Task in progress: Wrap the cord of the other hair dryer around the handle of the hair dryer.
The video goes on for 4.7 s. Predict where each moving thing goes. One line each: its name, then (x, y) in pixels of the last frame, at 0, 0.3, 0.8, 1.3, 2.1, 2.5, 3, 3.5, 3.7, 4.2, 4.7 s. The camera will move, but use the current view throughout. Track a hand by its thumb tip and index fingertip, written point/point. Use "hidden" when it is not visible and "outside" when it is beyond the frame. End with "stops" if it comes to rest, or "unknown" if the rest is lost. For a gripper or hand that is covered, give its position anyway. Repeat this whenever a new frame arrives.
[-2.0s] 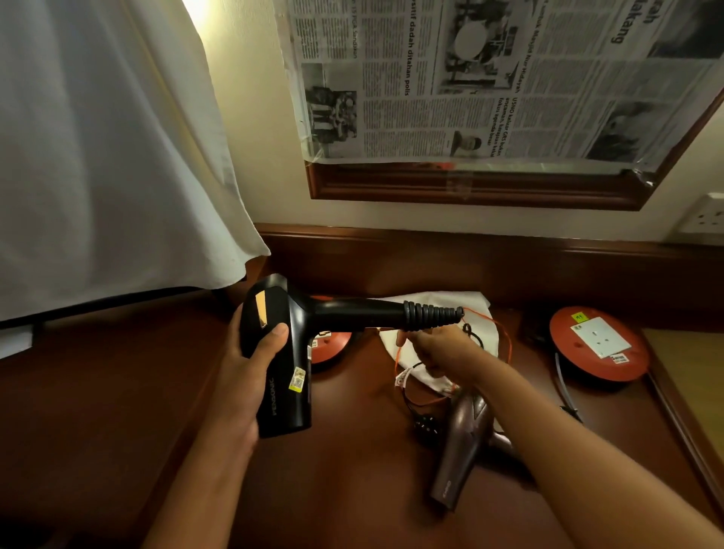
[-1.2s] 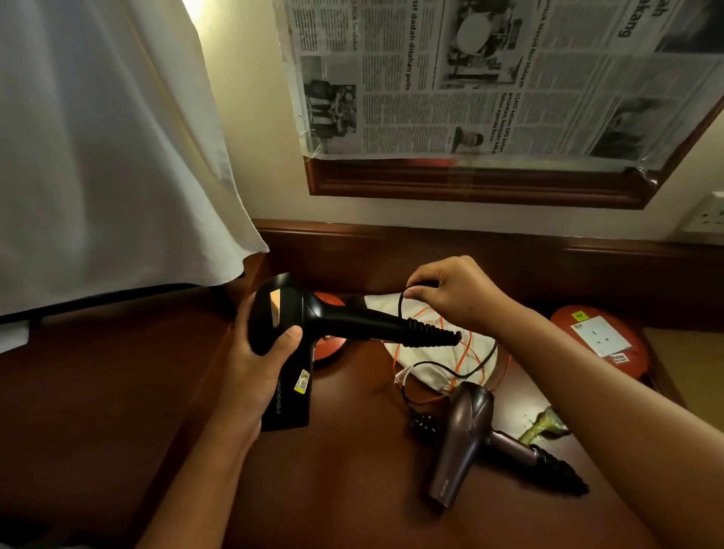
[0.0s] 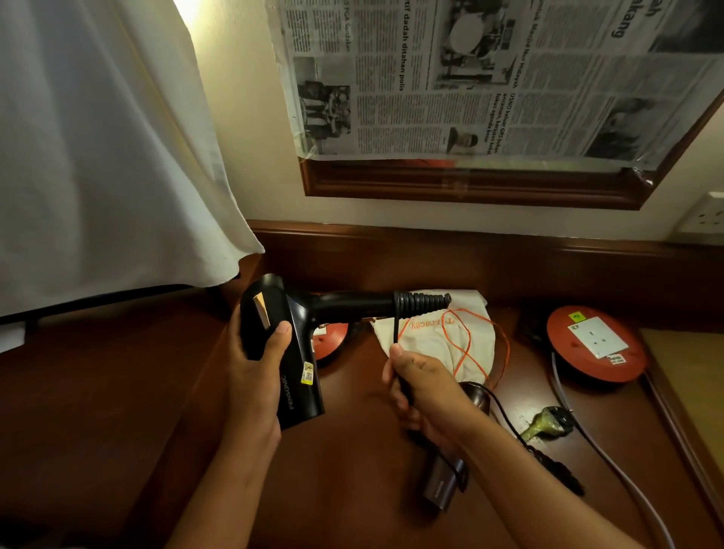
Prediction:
black hair dryer with cord: (299, 326) (301, 329) (297, 330) (297, 328) (296, 328) (285, 332) (291, 328) (290, 318) (291, 320) (301, 324) (307, 318)
left hand: (288, 323)/(251, 295) (290, 327)/(257, 298) (289, 328)/(263, 302) (293, 329)/(267, 295) (292, 322)/(262, 286) (278, 328)/(239, 296) (279, 325)/(241, 298) (278, 317)/(243, 293) (278, 320)/(248, 296) (291, 322)/(274, 295) (298, 316)/(283, 288)
right hand: (392, 345)/(385, 378) (389, 356)/(379, 375) (393, 344)/(381, 360) (426, 337)/(411, 342) (396, 291)/(392, 291) (388, 312)/(389, 325) (376, 353)/(364, 359) (383, 336)/(360, 346) (381, 346)/(367, 354) (399, 334)/(394, 343) (410, 298)/(408, 302)

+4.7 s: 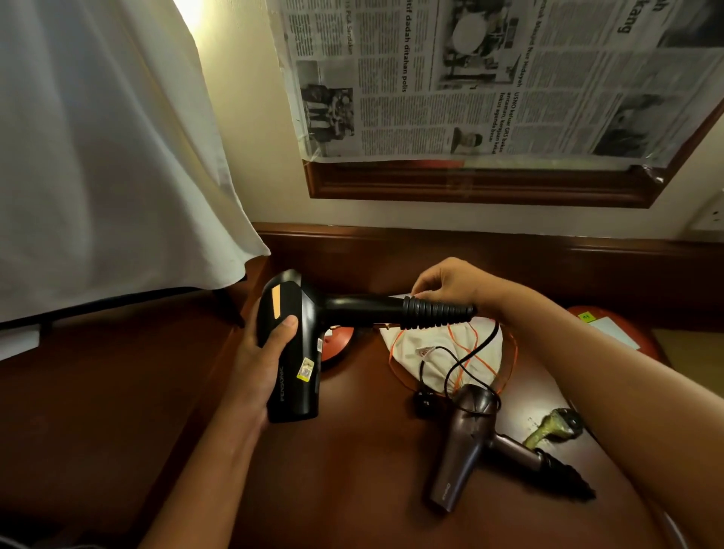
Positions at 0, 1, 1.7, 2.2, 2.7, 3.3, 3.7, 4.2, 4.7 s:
black hair dryer with cord: (311, 320) (300, 332) (283, 337) (275, 334) (275, 330) (273, 329) (278, 326) (318, 324) (317, 336)
left hand: (302, 319)/(287, 291) (291, 328)/(258, 297) (271, 334)/(228, 312) (267, 333)/(234, 313) (270, 328)/(246, 308) (262, 328)/(247, 311) (269, 326)/(255, 311) (316, 322)/(298, 293) (318, 336)/(299, 304)
right hand: (414, 299)/(412, 304) (386, 292)/(379, 291) (366, 349)/(366, 354) (362, 352)/(352, 360) (362, 341)/(366, 369) (363, 351)/(349, 369) (374, 334)/(376, 348) (413, 316)/(414, 316) (405, 317)/(415, 335)

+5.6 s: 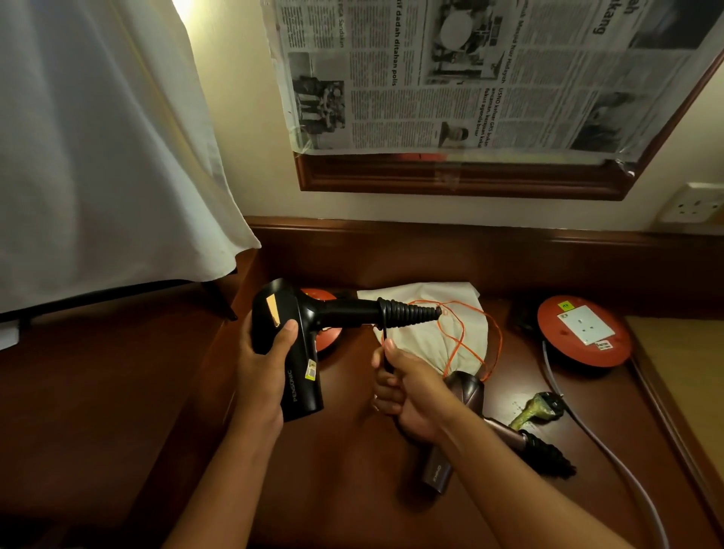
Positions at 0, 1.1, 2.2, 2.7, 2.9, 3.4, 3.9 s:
black hair dryer with cord: (303, 325) (316, 329) (304, 331) (299, 337) (292, 334) (284, 334) (290, 330)
left hand: (294, 322)/(270, 303) (304, 326)/(290, 307) (298, 328)/(288, 300) (293, 332)/(270, 305) (284, 330)/(258, 306) (274, 331)/(241, 311) (281, 329)/(262, 309)
right hand: (386, 338)/(374, 365) (383, 352)/(385, 381) (386, 299)/(419, 310) (382, 290)/(378, 292) (378, 306)/(378, 312) (355, 365)/(341, 370) (348, 364)/(335, 383)

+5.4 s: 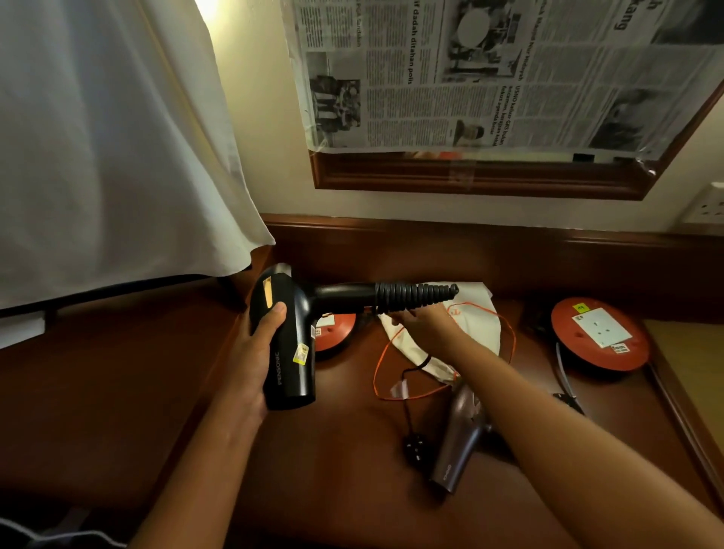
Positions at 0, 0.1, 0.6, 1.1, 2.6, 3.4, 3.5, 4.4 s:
black hair dryer with cord: (300, 311) (305, 310) (310, 326) (319, 331) (316, 303) (299, 304) (304, 305) (326, 312)
left hand: (291, 305)/(280, 291) (294, 307)/(283, 288) (308, 324)/(298, 302) (317, 331)/(297, 296) (303, 302)/(282, 283) (282, 307)/(283, 287) (289, 308)/(285, 287) (331, 315)/(306, 279)
right hand: (396, 313)/(393, 326) (409, 318)/(409, 330) (401, 300)/(404, 308) (391, 297)/(408, 299) (389, 328)/(380, 357) (393, 318)/(394, 337) (400, 317)/(403, 333) (413, 274)/(440, 270)

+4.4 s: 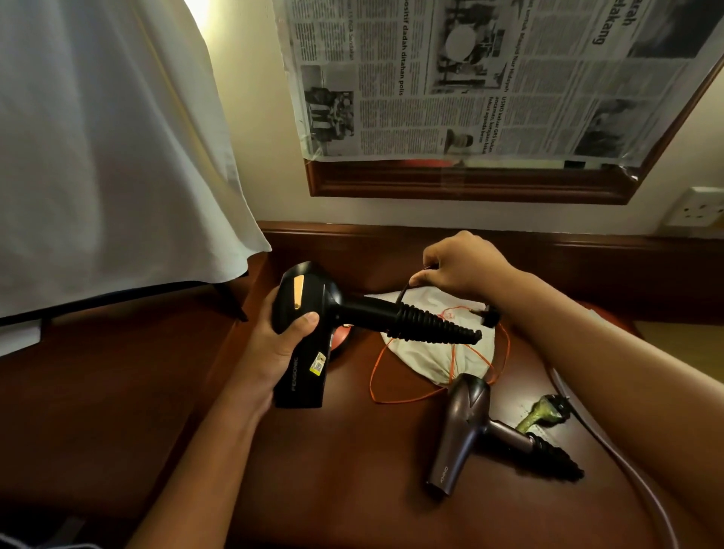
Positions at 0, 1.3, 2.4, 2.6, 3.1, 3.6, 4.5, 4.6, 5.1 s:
black hair dryer with cord: (322, 316) (343, 313) (324, 311) (324, 317) (316, 323) (321, 332) (344, 316) (345, 316) (339, 321)
left hand: (327, 318)/(303, 284) (347, 313)/(296, 279) (311, 311)/(292, 290) (317, 316)/(300, 297) (314, 326)/(300, 299) (321, 336)/(308, 304) (346, 314)/(302, 280) (349, 313)/(300, 282) (339, 318)/(294, 296)
right hand: (407, 277)/(432, 274) (426, 325)/(417, 316) (382, 351)/(375, 372) (384, 343)/(387, 375) (403, 340)/(410, 354) (407, 327)/(413, 335) (419, 306)/(412, 316) (419, 321)/(402, 314) (403, 327)/(397, 327)

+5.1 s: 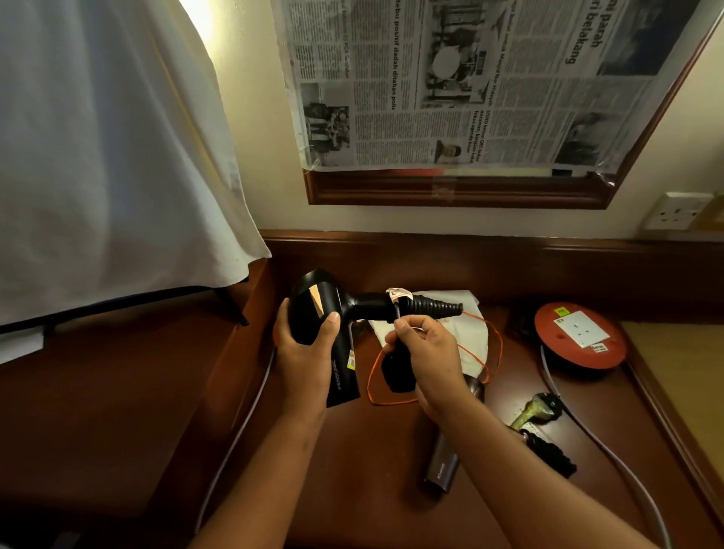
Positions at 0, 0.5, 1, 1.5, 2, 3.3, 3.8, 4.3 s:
black hair dryer with cord: (338, 318) (342, 325) (341, 329) (348, 338) (358, 369) (339, 421) (342, 428) (342, 429)
left hand: (338, 314)/(295, 296) (336, 317)/(316, 307) (328, 323)/(325, 307) (339, 335)/(343, 313) (352, 372)/(342, 329) (334, 417)/(334, 397) (340, 425)/(334, 399) (338, 425)/(326, 392)
right hand: (398, 323)/(393, 324) (394, 337)/(388, 337) (406, 353)/(400, 341) (430, 350)/(399, 330) (396, 371)/(391, 351) (357, 439)/(373, 419) (358, 447)/(376, 424) (366, 444)/(384, 426)

